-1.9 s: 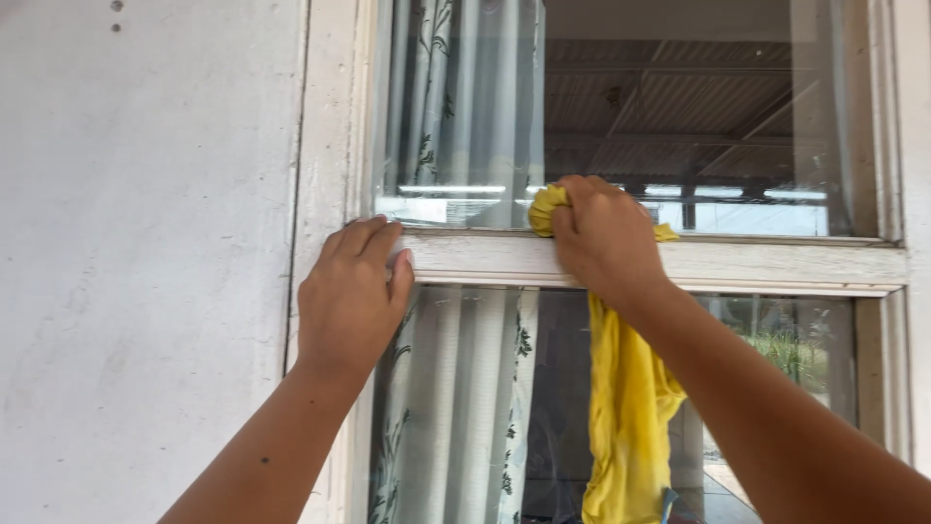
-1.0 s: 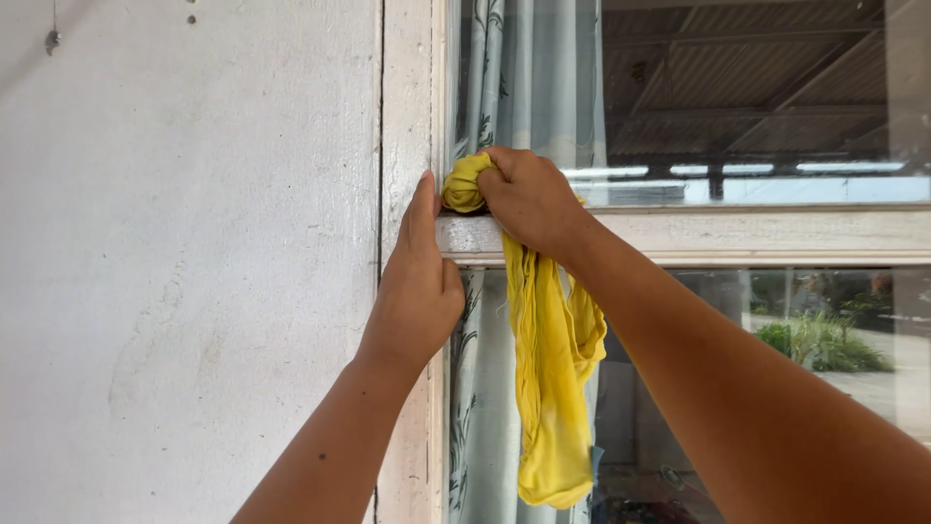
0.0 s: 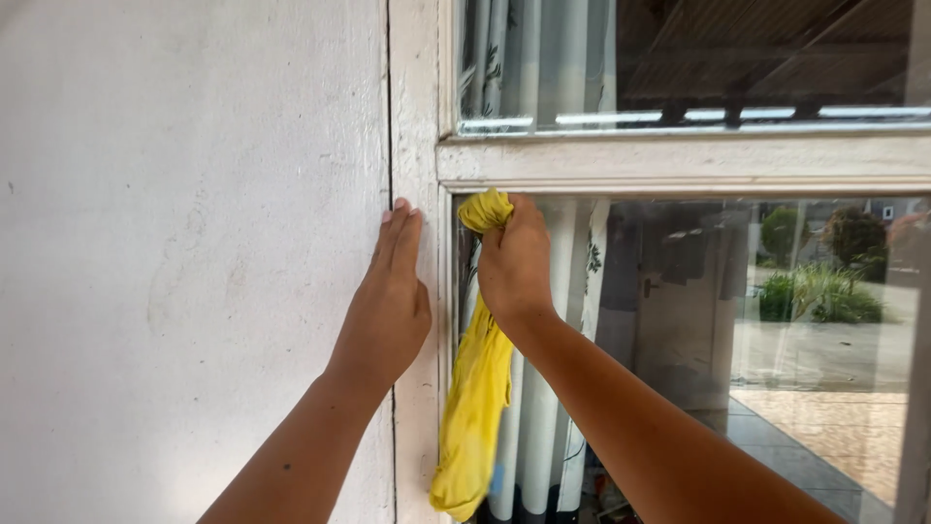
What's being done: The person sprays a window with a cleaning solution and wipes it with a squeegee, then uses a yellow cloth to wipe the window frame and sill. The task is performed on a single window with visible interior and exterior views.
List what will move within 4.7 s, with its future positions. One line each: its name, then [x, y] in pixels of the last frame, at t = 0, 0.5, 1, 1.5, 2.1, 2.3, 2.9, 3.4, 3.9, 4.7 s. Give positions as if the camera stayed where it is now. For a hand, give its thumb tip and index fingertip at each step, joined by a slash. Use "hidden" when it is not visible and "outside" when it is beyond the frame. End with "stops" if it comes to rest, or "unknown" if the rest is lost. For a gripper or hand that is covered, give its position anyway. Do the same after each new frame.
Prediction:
yellow cloth: [477, 357] [478, 424] outside outside outside outside outside outside outside outside
left hand: [409, 281]/[413, 211] [405, 308]/[420, 233] [403, 453]/[411, 375] outside/[401, 441] outside/[421, 466] outside/[475, 465] outside outside outside outside
right hand: [502, 230]/[497, 203] [487, 304]/[473, 276] [476, 434]/[458, 402] outside/[452, 500] outside outside outside outside outside outside

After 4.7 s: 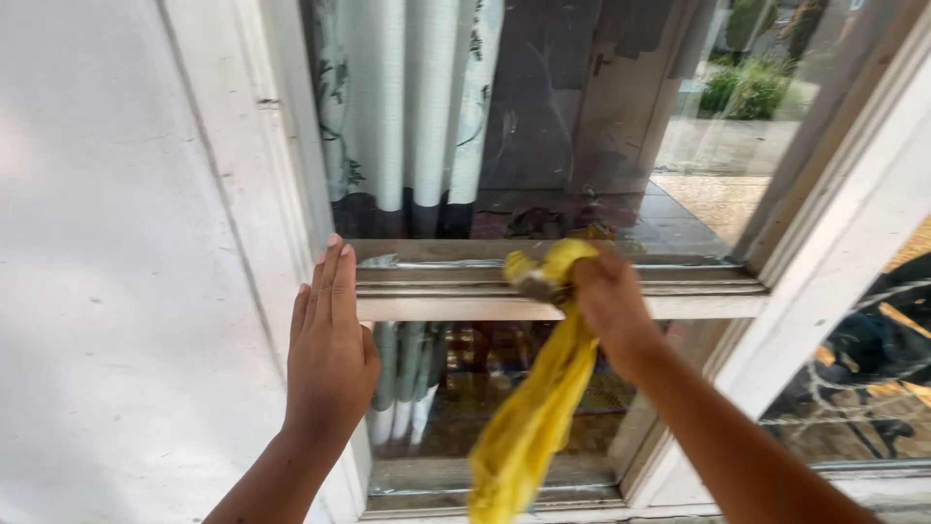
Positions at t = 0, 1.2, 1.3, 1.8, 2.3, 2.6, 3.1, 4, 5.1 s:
yellow cloth: [545, 381] [494, 399] [524, 360] [375, 371] [661, 362] [740, 383] [534, 389] [548, 472] [624, 513]
left hand: [349, 333]/[345, 254] [286, 345]/[273, 276] [291, 345]/[278, 283] [320, 354]/[311, 276] [424, 340]/[424, 269] [422, 341]/[419, 270] [346, 363]/[339, 286] [394, 419]/[381, 361] [425, 489]/[409, 442]
right hand: [569, 290]/[579, 303] [524, 284]/[513, 267] [463, 285]/[445, 263] [377, 291]/[361, 277] [679, 283]/[651, 263] [730, 272]/[726, 254] [553, 275]/[541, 258] [537, 388]/[518, 364] [641, 458]/[634, 439]

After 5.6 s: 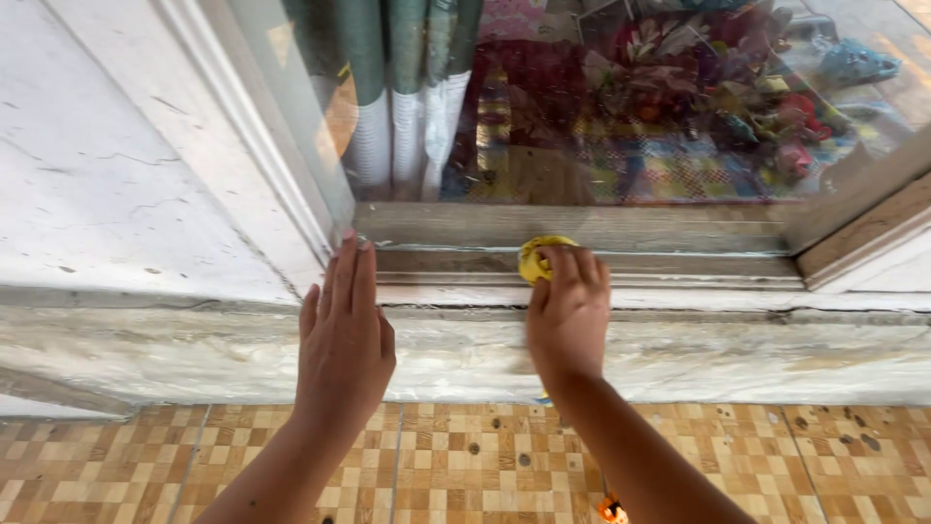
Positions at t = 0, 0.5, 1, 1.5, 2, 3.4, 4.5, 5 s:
yellow cloth: [538, 262] [457, 336] [445, 349] [690, 350] [669, 373] [481, 348] [718, 416] [873, 306]
left hand: [373, 317]/[367, 245] [337, 331]/[342, 255] [351, 340]/[355, 260] [421, 343]/[424, 261] [395, 347]/[393, 268] [379, 351]/[374, 271] [530, 355]/[525, 275] [792, 351]/[744, 199]
right hand: [549, 285]/[542, 261] [391, 294]/[364, 257] [453, 292]/[430, 268] [723, 292]/[706, 267] [704, 290]/[689, 257] [512, 304]/[479, 256] [757, 334]/[737, 321] outside/[890, 153]

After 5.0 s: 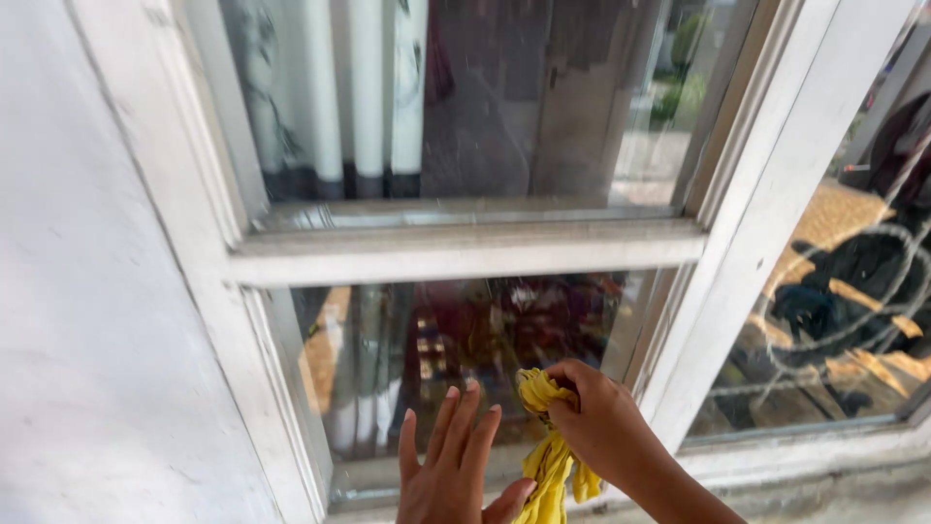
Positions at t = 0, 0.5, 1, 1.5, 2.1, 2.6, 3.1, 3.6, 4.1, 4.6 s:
yellow cloth: [550, 454] [500, 263] outside outside outside outside outside outside outside outside
left hand: [530, 481]/[493, 412] [466, 327]/[452, 311] outside unknown
right hand: [561, 406]/[548, 385] [516, 205]/[528, 165] outside unknown

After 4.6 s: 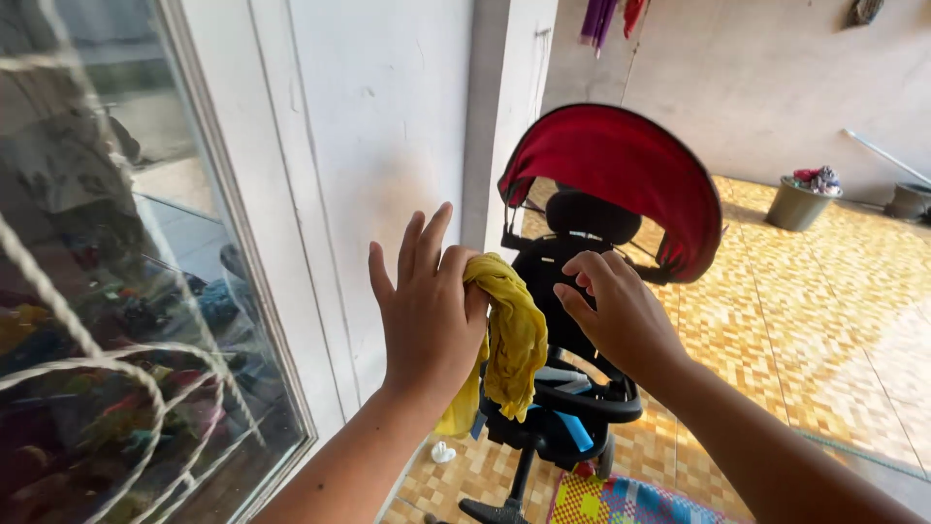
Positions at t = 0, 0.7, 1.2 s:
left hand: [476, 283]/[472, 267] [466, 309]/[468, 295] [478, 308]/[480, 300]
right hand: [560, 292]/[572, 273] [553, 342]/[559, 327] [566, 403]/[559, 400]

